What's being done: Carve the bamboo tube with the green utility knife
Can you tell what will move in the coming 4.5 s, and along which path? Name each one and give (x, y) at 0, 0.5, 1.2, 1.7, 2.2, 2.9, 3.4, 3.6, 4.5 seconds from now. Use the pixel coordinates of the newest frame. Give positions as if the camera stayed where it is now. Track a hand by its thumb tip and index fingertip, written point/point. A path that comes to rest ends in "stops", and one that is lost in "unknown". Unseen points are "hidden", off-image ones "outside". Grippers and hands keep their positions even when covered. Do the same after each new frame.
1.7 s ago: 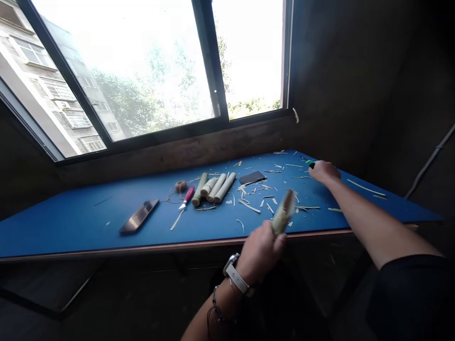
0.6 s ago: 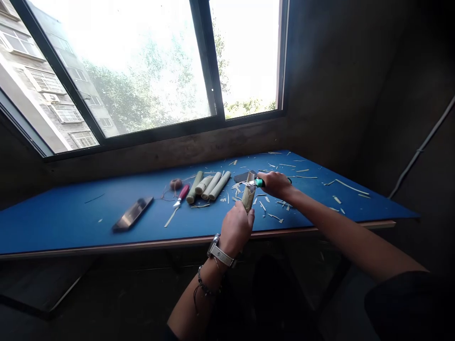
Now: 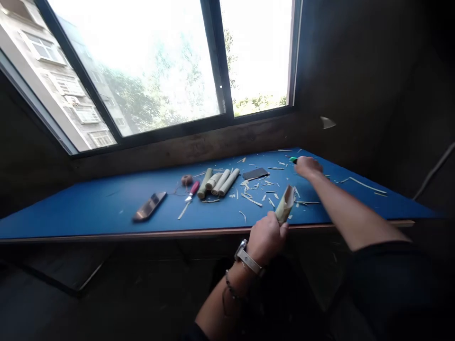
green utility knife: (294, 161) (287, 164) (290, 169) (289, 168) (288, 168) (286, 171) (276, 170) (270, 174) (273, 170)
bamboo tube with slanted tip: (284, 207) (238, 177) (235, 162) (230, 165) (230, 167) (219, 203) (235, 185) (248, 180) (258, 185)
left hand: (275, 219)/(269, 219) (235, 180)/(235, 173) (235, 158)/(228, 155) (233, 143)/(224, 147) (230, 144)/(226, 149) (209, 216)/(203, 215) (234, 200)/(230, 206) (251, 197)/(244, 198) (267, 198)/(260, 202)
right hand: (288, 165)/(291, 169) (281, 166)/(283, 171) (285, 169)/(289, 173) (284, 169)/(289, 173) (282, 170)/(288, 174) (281, 173)/(286, 177) (270, 172)/(273, 177) (265, 174)/(269, 180) (273, 171)/(273, 171)

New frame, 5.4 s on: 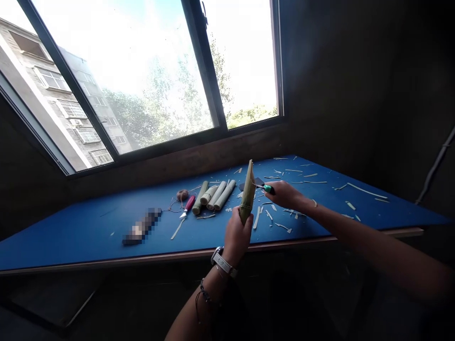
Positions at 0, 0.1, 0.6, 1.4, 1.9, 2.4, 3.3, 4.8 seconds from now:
green utility knife: (269, 189) (268, 190) (296, 166) (297, 152) (288, 175) (291, 174) (291, 175) (288, 177)
bamboo tube with slanted tip: (247, 195) (248, 198) (254, 205) (265, 219) (246, 218) (226, 209) (237, 181) (216, 214)
left hand: (253, 216)/(248, 213) (256, 216)/(252, 215) (263, 222)/(261, 228) (270, 238)/(271, 247) (241, 237)/(240, 226) (209, 209)/(205, 204) (239, 159)/(233, 154) (203, 218)/(196, 224)
right hand: (266, 191)/(270, 196) (268, 190)/(269, 193) (292, 170)/(294, 170) (290, 159)/(291, 160) (281, 175)/(288, 179) (285, 176)/(292, 180) (284, 175)/(292, 180) (281, 179)/(288, 183)

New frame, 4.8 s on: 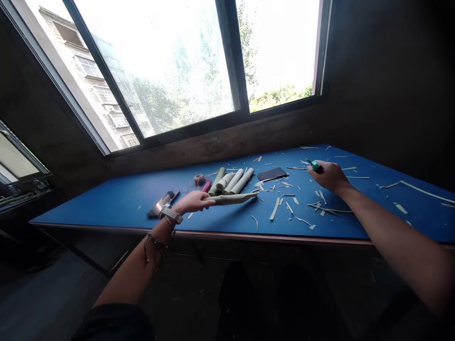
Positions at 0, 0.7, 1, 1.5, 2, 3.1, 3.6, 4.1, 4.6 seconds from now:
bamboo tube with slanted tip: (231, 199) (238, 198) (230, 167) (238, 173) (241, 178) stops
bamboo tube with flat ends: (242, 181) (242, 181) (242, 181) (242, 181) (250, 184) (266, 163) (256, 204) (258, 222) (248, 206)
left hand: (217, 202)/(210, 207) (232, 208)/(228, 211) (232, 172)/(227, 176) (250, 185)/(246, 180) (254, 194)/(243, 196) (258, 183)/(253, 186) (255, 204)/(270, 212) (258, 213)/(277, 207) (284, 212)/(278, 196)

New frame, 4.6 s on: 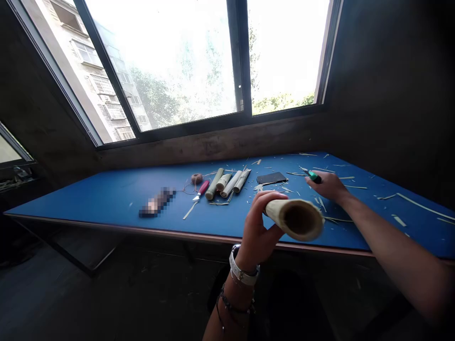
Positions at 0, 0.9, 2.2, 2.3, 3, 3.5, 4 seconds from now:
bamboo tube with flat ends: (288, 215) (337, 231) (295, 191) (298, 188) (286, 181) (311, 188) (309, 186)
left hand: (294, 219)/(287, 201) (311, 227)/(311, 204) (297, 219)/(292, 205) (297, 220)/(291, 205) (266, 202)/(284, 212) (302, 216)/(298, 208) (306, 209)/(303, 199)
right hand: (305, 179)/(314, 183) (305, 178)/(313, 183) (305, 169)/(310, 182) (309, 164)/(315, 179) (308, 171)/(291, 168) (313, 169)/(296, 166) (319, 173)/(298, 171)

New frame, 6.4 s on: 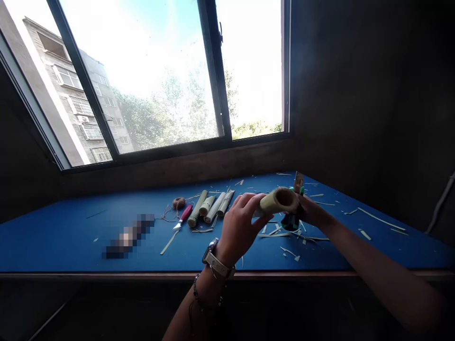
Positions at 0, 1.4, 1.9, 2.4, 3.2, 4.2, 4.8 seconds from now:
green utility knife: (296, 198) (285, 199) (273, 222) (276, 229) (285, 185) (273, 198) (276, 227)
bamboo tube with flat ends: (274, 203) (266, 218) (256, 216) (256, 217) (261, 219) (258, 218) (256, 218)
left hand: (272, 216)/(268, 199) (273, 246)/(268, 241) (266, 235)/(261, 236) (265, 237)/(260, 238) (268, 237)/(264, 239) (268, 239)/(263, 240) (265, 235)/(261, 236)
right hand: (287, 192)/(278, 196) (274, 197)/(266, 189) (274, 223)/(274, 221) (278, 226)/(279, 226) (283, 189)/(287, 189) (277, 195)/(280, 196) (276, 225)/(278, 226)

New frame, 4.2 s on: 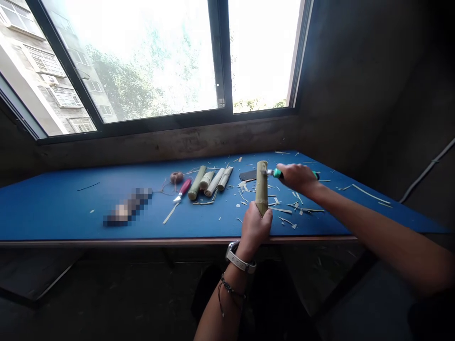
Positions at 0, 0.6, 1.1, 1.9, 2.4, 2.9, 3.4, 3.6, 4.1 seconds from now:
green utility knife: (277, 173) (278, 200) (273, 192) (284, 156) (279, 194) (297, 146) (281, 196) (284, 197) (276, 178)
right hand: (282, 170)/(284, 171) (278, 198)/(280, 199) (275, 189)/(276, 191) (282, 161)/(284, 160) (282, 191)/(281, 193) (291, 151)/(294, 151) (282, 197)/(284, 198) (285, 194)/(285, 196) (276, 177)/(275, 179)

